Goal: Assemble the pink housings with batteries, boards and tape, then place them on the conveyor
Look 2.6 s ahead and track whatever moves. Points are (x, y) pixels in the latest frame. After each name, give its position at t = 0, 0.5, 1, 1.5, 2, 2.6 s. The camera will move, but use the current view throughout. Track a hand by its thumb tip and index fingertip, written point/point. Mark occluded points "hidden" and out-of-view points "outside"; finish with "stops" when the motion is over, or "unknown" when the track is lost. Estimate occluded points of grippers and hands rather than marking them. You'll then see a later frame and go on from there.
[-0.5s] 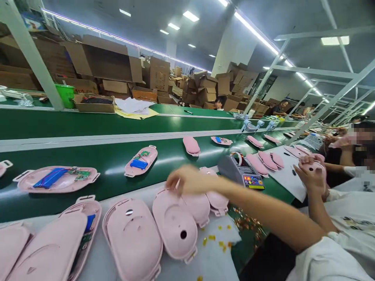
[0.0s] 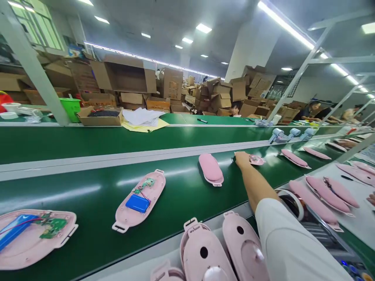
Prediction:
pink housing base with battery: (268, 180) (241, 166) hidden hidden hidden hidden
pink housing base with battery: (141, 201) (141, 201) (141, 201) (141, 201) (161, 205) hidden

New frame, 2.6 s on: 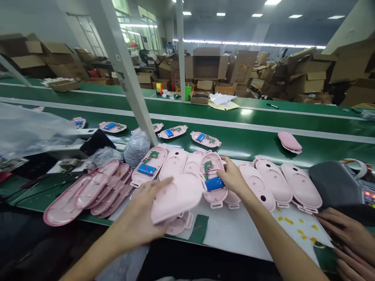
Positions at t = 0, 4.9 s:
pink housing base with battery: (177, 197) (161, 153)
pink housing base with battery: (179, 223) (239, 219)
left hand: (164, 217)/(171, 180) (231, 234)/(216, 214)
right hand: (220, 172)/(217, 159) outside/(314, 276)

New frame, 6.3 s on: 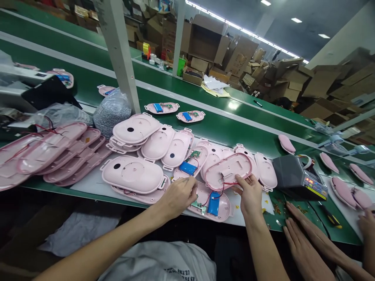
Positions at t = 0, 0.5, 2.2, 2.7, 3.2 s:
pink lid with red wires: (229, 172) (215, 177) (216, 180) hidden hidden
left hand: (194, 189)/(196, 190) (194, 180)/(196, 176) unknown
right hand: (236, 174)/(240, 172) (219, 183)/(225, 178) (241, 174)/(239, 171) (329, 184)/(325, 184) (312, 188)/(315, 196)

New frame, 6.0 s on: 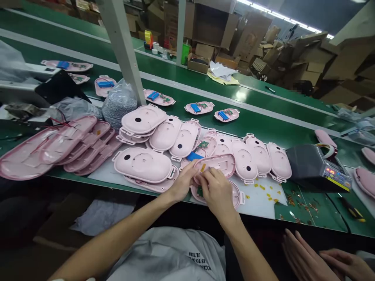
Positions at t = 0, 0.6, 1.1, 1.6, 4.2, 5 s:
pink housing base with battery: (218, 194) (209, 198) (199, 186) (261, 127) (259, 122) (259, 122)
pink lid with red wires: (214, 166) (207, 196) (204, 187) (265, 125) (260, 119) (260, 119)
pink housing base with battery: (227, 115) (227, 115) (235, 107) (235, 101) (210, 184) (208, 192)
pink lid with red wires: hidden hidden hidden hidden outside (229, 179)
left hand: (200, 167)/(203, 165) (190, 194)/(211, 196) (237, 110)/(239, 109) (239, 101)/(239, 91) (205, 172)/(204, 168) (198, 176)/(201, 177)
right hand: (202, 176)/(201, 181) (212, 212)/(214, 179) (209, 203)/(209, 173) (262, 133)/(278, 121) outside (219, 175)/(209, 169)

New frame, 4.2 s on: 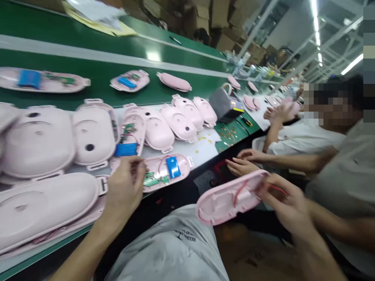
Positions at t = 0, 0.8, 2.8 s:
pink housing base with battery: (159, 173) (160, 181) (160, 181)
pink lid with red wires: (233, 197) (173, 156) (144, 156)
left hand: (145, 165)/(143, 162) (137, 176)/(142, 174) (134, 164)/(129, 155)
right hand: (252, 182)/(258, 185) (161, 158)/(148, 159) (228, 115)/(227, 119)

